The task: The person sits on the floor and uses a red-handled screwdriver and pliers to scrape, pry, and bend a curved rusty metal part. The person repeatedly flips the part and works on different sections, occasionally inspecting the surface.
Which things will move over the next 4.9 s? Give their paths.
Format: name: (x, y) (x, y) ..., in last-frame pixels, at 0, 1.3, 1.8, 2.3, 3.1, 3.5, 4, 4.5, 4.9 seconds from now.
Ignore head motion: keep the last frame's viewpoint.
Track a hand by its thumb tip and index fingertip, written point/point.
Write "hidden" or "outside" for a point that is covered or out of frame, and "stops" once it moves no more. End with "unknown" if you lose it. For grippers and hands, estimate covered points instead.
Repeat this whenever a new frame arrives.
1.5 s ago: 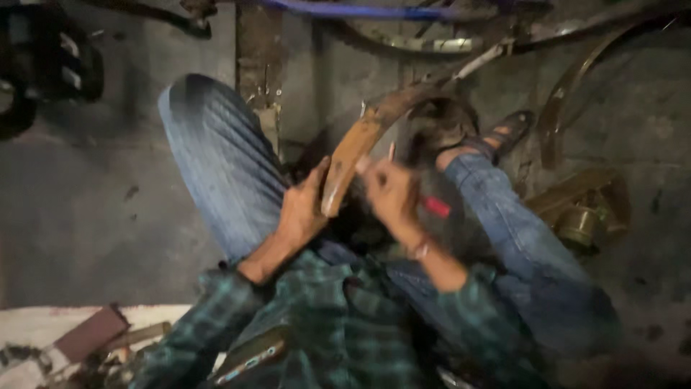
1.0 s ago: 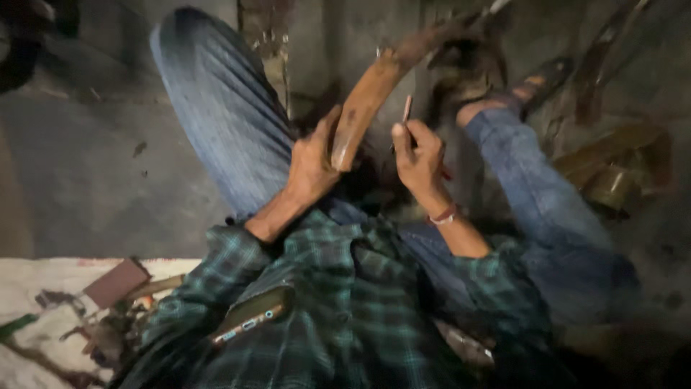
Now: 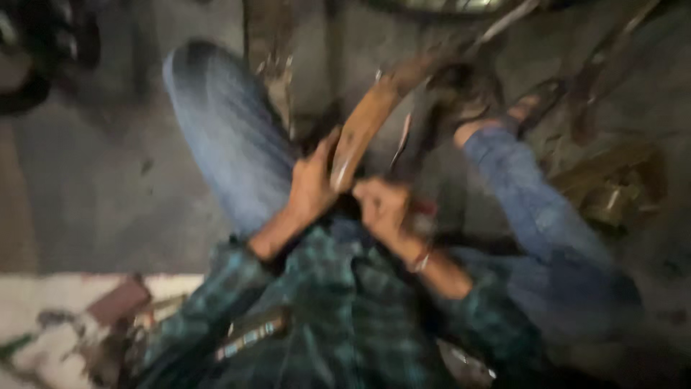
curved rusty metal mudguard: (412, 72) (418, 35) (416, 68) (418, 70) (417, 64) (417, 72) (423, 50) (424, 65) (427, 51)
red-handled screwdriver: (416, 204) (474, 125) (430, 188) (433, 195) (436, 188) (411, 205) (445, 182) (452, 179) (481, 132)
left hand: (349, 160)/(333, 118) (347, 164)/(337, 123) (349, 158)/(335, 115) (353, 156)/(338, 111) (352, 167)/(339, 120) (355, 163)/(339, 119) (356, 164)/(343, 118) (357, 161)/(330, 107) (359, 171)/(331, 117)
right hand: (368, 182)/(364, 184) (383, 147)/(381, 157) (370, 155)/(371, 164) (376, 153)/(371, 158) (389, 141)/(401, 160) (358, 184)/(364, 185) (370, 172)/(382, 175) (375, 169)/(369, 162) (370, 133)/(396, 143)

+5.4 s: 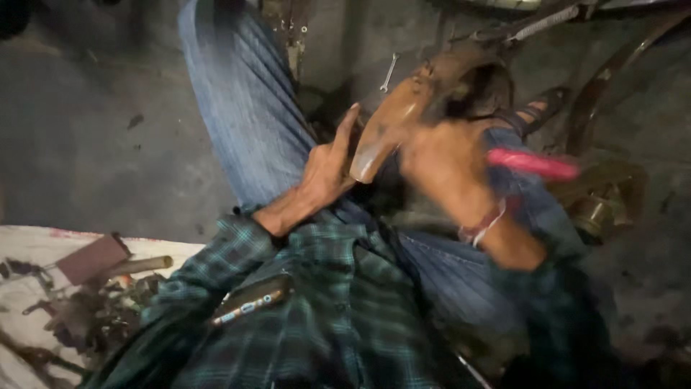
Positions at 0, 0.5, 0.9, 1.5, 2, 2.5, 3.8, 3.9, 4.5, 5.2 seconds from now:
curved rusty metal mudguard: (448, 67) (443, 69) (435, 76) (431, 89) (420, 77) (431, 76) (464, 77) (465, 83) (637, 82) (648, 122)
red-handled screwdriver: (493, 157) (558, 136) (445, 133) (447, 196) (472, 168) (470, 168) (461, 159) (457, 178) (511, 166) (484, 122)
left hand: (368, 181)/(345, 124) (363, 180)/(349, 126) (381, 181)/(357, 117) (355, 171)/(353, 118) (349, 178)/(347, 134) (353, 177)/(355, 135) (364, 178)/(364, 113) (360, 187)/(359, 114) (345, 213)/(359, 109) (383, 233)/(418, 118)
right hand: (408, 149)/(397, 144) (471, 99)/(481, 119) (448, 132)/(447, 140) (396, 139)/(408, 156) (420, 113)/(423, 135) (389, 157)/(401, 173) (528, 102)/(499, 102) (530, 106)/(500, 102) (667, 166)/(670, 21) outside

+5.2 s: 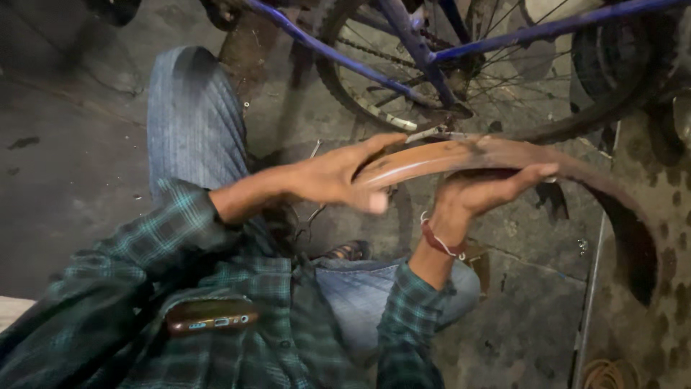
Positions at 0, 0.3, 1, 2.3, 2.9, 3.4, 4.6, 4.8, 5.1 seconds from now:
curved rusty metal mudguard: (524, 155) (516, 154) (501, 150) (497, 178) (501, 187) (507, 195) (527, 203) (536, 208) (510, 223)
red-handled screwdriver: (425, 160) (416, 152) hidden (435, 154) (441, 158) (445, 159) (450, 174) (452, 177) (447, 194)
left hand: (385, 201)/(403, 136) (375, 147)/(407, 157) (364, 191)/(391, 156) (416, 185)/(412, 187) (430, 195)/(398, 194) (425, 222)/(423, 213) (439, 220)/(415, 199) (443, 217)/(421, 212) (437, 213)/(408, 218)
right hand: (554, 170)/(527, 142) (557, 167)/(577, 151) (558, 172)/(557, 145) (549, 207)/(537, 152) (541, 196)/(528, 143) (549, 216)/(538, 158) (516, 223)/(517, 162) (514, 235)/(514, 174) (512, 239)/(508, 179)

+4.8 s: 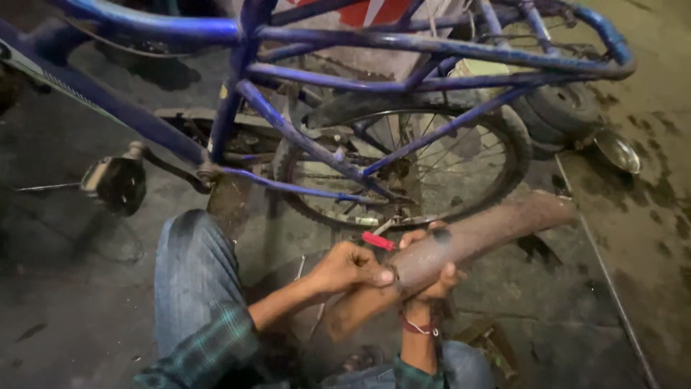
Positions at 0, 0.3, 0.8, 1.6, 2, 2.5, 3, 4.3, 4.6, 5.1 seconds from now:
curved rusty metal mudguard: (456, 243) (449, 264) (450, 249) (444, 250) (447, 252) (445, 250) (447, 250) (424, 250) (417, 255) (392, 292)
red-handled screwdriver: (389, 245) (391, 260) (392, 245) (393, 243) (387, 248) (387, 248) (391, 244) hidden (365, 269) (364, 329)
left hand: (391, 277)/(378, 282) (391, 278)/(374, 294) (398, 294)/(385, 285) (392, 287)/(392, 277) (398, 293)/(410, 268) (405, 297)/(414, 276) (406, 292)/(418, 278) (405, 264)/(402, 252) (367, 324)/(367, 264) (317, 297)/(342, 278)
right hand: (451, 270)/(434, 227) (452, 274)/(431, 231) (457, 282)/(429, 236) (464, 271)/(440, 233) (469, 273)/(440, 235) (475, 273)/(436, 232) (473, 277)/(437, 234) (449, 264)/(420, 238) (421, 275)/(400, 249) (367, 279)/(352, 274)

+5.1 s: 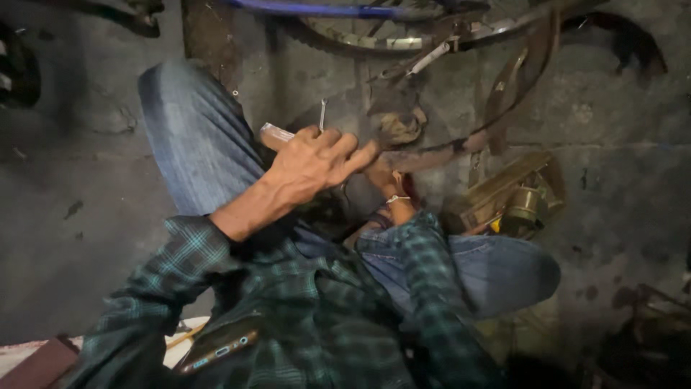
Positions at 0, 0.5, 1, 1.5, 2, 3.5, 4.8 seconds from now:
curved rusty metal mudguard: (448, 153) (434, 135) (456, 132) (468, 120) (382, 127) (400, 119) (392, 119)
pliers with worn red grips: hidden hidden hidden hidden (416, 222) (412, 160) (407, 158)
left hand: (344, 162)/(376, 137) (324, 182)/(354, 131) (340, 194)/(363, 129) (366, 173)/(384, 104) (335, 163)/(348, 128) (359, 173)/(370, 120) (353, 181)/(362, 118)
right hand: (415, 124)/(396, 115) (359, 141)/(347, 147) (342, 141)/(335, 152) (364, 192)/(363, 209) (424, 196)/(424, 170) (411, 201)/(434, 157) (416, 190)/(434, 152)

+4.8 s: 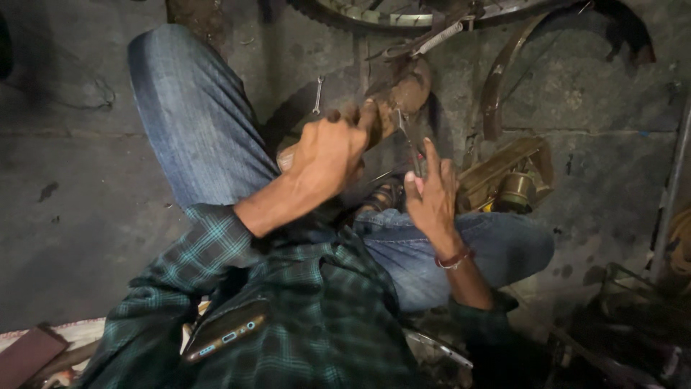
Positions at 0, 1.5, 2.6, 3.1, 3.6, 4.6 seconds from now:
curved rusty metal mudguard: (394, 106) (397, 99) (398, 110) (398, 109) (377, 74) (472, 166)
pliers with worn red grips: (412, 149) (421, 151) (413, 147) (409, 151) (386, 157) (324, 223)
left hand: (352, 168)/(363, 103) (347, 161)/(345, 126) (348, 158)/(365, 98) (350, 159)/(365, 98) (327, 101)/(329, 67) (336, 141)/(323, 105)
right hand: (412, 177)/(432, 140) (410, 183)/(433, 141) (416, 190)/(429, 145) (409, 193)/(426, 150) (414, 178)/(396, 140) (344, 291)/(328, 224)

